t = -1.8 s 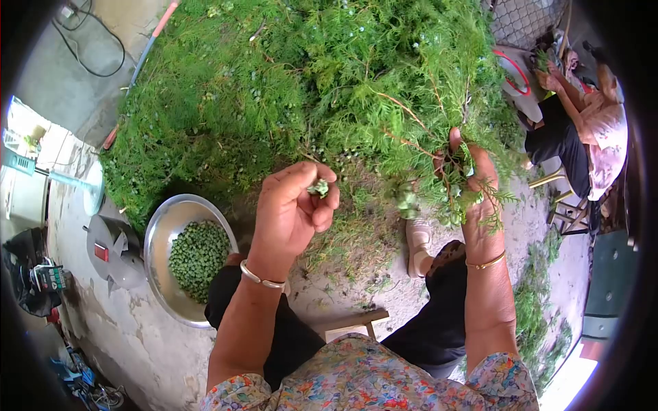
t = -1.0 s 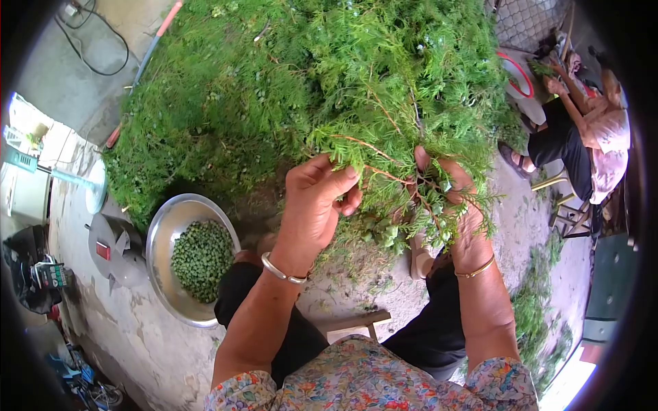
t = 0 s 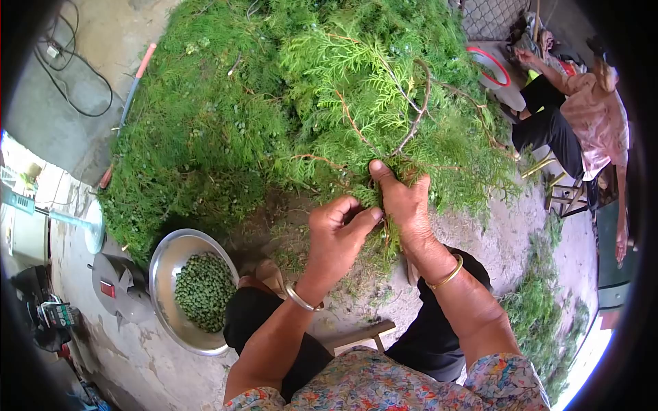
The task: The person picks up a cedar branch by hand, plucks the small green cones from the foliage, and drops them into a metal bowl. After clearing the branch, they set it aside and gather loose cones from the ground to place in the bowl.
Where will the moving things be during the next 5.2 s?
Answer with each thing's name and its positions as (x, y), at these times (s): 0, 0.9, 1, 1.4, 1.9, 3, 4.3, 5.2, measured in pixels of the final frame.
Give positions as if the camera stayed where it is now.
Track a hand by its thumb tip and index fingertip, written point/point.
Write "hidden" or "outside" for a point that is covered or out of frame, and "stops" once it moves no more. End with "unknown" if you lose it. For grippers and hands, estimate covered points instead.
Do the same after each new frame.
cedar branch: (389, 144) (412, 141) (409, 139) (397, 134) (376, 155) (336, 156) (334, 156) (329, 159)
handful of green cones: (237, 235) (178, 273) hidden hidden hidden hidden hidden hidden
left hand: (376, 213)/(365, 222) (176, 252)/(179, 253) (173, 265)/(171, 263) (350, 231)/(338, 215) (354, 178)/(332, 166) (300, 171)/(315, 173) (333, 168)/(325, 165) (324, 172)/(311, 165)
right hand: (376, 162)/(378, 164) (427, 135)/(420, 144) (426, 137)/(420, 145) (408, 139)/(401, 143) (362, 192)/(357, 184) (375, 190)/(372, 192) (363, 196)/(357, 197) (365, 190)/(358, 196)

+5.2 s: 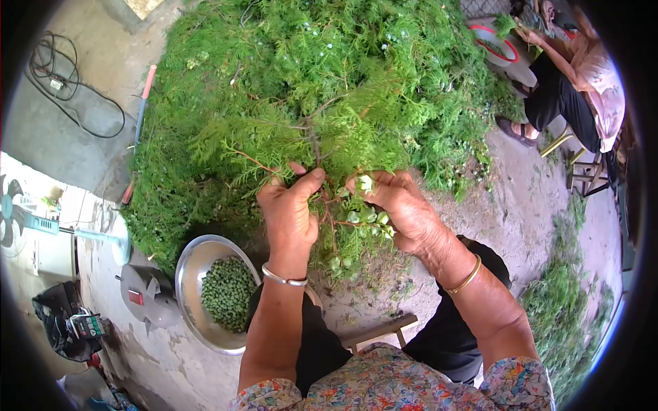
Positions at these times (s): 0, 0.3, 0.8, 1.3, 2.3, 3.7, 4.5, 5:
cedar branch: (319, 159) (316, 160) (299, 161) (295, 164) (304, 163) (279, 168) (259, 169) (329, 173)
left hand: (316, 172)/(301, 167) (318, 172)/(303, 167) (299, 170)/(287, 167) (293, 167)/(283, 166) (306, 170)/(293, 165) (271, 165)/(261, 165) (260, 166)/(255, 167) (319, 172)/(321, 172)
right hand: (355, 187)/(349, 193) (353, 191)/(353, 195) (369, 170)/(367, 172) (361, 199)/(365, 212) (336, 189)/(338, 211) (398, 154)/(378, 163) (350, 173)/(335, 158) (366, 198)/(328, 177)

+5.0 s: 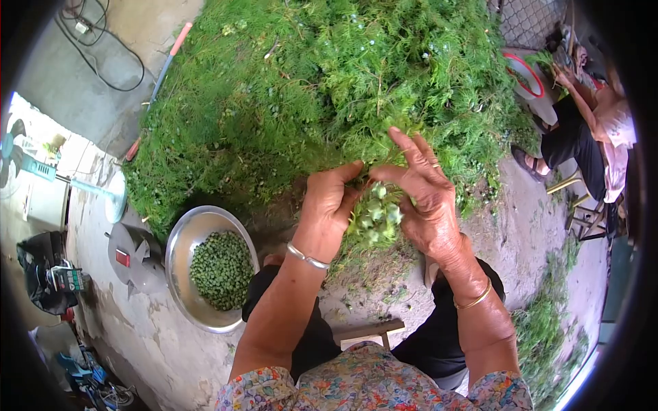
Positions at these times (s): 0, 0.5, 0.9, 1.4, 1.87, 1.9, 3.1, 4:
cedar branch: (365, 164) (376, 161) (388, 184) (389, 191) (396, 179) (396, 177) (403, 178) (440, 157)
left hand: (356, 161)/(357, 162) (368, 158)/(362, 147) (365, 162)/(365, 161) (346, 197)/(358, 185) (352, 183)/(356, 182) (355, 183)/(358, 184) (404, 202)/(397, 190) (408, 195)/(413, 197)
right hand: (405, 195)/(378, 167) (392, 195)/(394, 185) (391, 201)/(394, 191) (393, 214)/(393, 196) (401, 182)/(392, 179) (402, 182)/(393, 179) (407, 179)/(406, 194) (447, 157)/(445, 165)

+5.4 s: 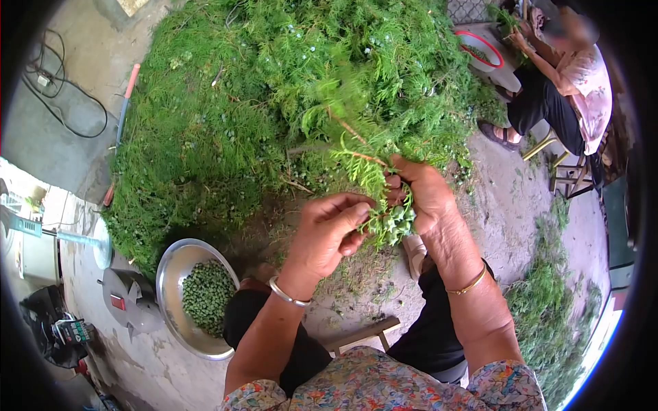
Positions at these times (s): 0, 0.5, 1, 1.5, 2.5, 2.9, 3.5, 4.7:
cedar branch: (378, 152) (373, 158) (402, 147) (389, 150) (371, 152) (366, 153) (368, 155) (389, 132)
left hand: (363, 205)/(365, 210) (367, 214)/(367, 214) (331, 202)/(330, 199) (368, 215)/(365, 212) (334, 198)/(331, 196) (335, 193)/(327, 196) (325, 198)/(326, 198) (396, 198)/(359, 169)
right hand: (393, 156)/(392, 165) (383, 158)/(382, 165) (412, 142)/(407, 147) (401, 148)/(396, 158) (377, 157)/(375, 163) (369, 160)/(368, 165) (376, 156)/(375, 165) (391, 145)/(391, 152)

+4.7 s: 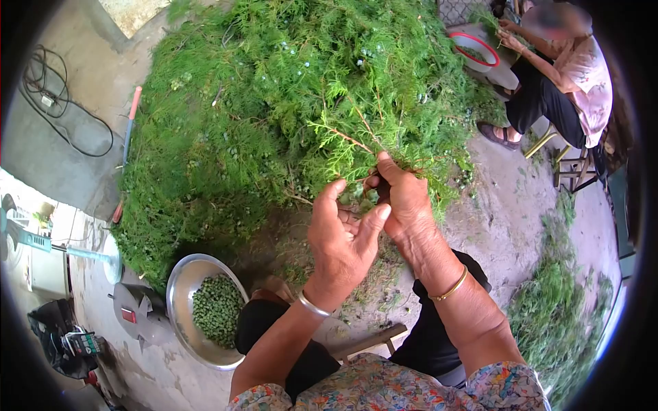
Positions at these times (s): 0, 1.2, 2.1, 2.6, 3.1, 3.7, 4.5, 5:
cedar branch: (375, 146) (373, 155) (365, 162) (373, 157) (395, 143) (368, 116) (268, 156) (283, 178)
handful of green cones: hidden (347, 207) (354, 229) (358, 240) (280, 243) hidden hidden hidden
left hand: (383, 210)/(347, 185) (354, 213)/(350, 200) (365, 209)/(354, 199) (359, 220)/(371, 222) (275, 231)/(286, 227) (222, 260)/(204, 243) (296, 196)/(303, 175) (288, 195)/(299, 185)
right hand: (378, 158)/(378, 165) (381, 162)/(380, 165) (372, 166)/(371, 172) (373, 168)/(375, 173) (388, 153)/(388, 165) (353, 193)/(366, 179) (320, 237)/(321, 202) (339, 229)/(344, 229)

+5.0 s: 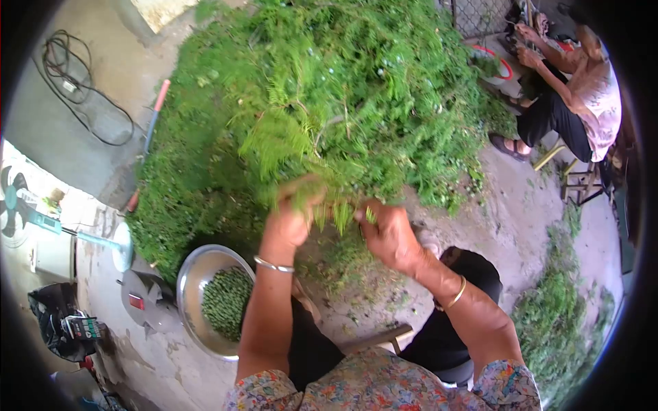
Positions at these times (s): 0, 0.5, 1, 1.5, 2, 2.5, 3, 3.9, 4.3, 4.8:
cedar branch: (314, 170) (536, 205) hidden hidden hidden hidden hidden hidden hidden hidden
small cedar sprig: hidden hidden hidden hidden hidden hidden (336, 203) (355, 203) (382, 210) (382, 210)
left hand: (318, 185)/(327, 177) (292, 184)/(294, 185) (305, 195)/(306, 198) (354, 240)/(345, 247) (328, 232)/(328, 233) (357, 193)/(358, 187) (332, 186)/(324, 184) (353, 222)/(354, 226) (347, 202)/(345, 195) (340, 220)/(341, 212)
right hand: (361, 217)/(365, 218) (580, 228)/(579, 219) (572, 288)/(570, 288) (448, 187)/(442, 188) (461, 215)/(461, 219) (441, 242)/(439, 247) (447, 257)/(445, 261) (431, 237)/(429, 241) (426, 241)/(424, 246) (425, 244)/(424, 248)

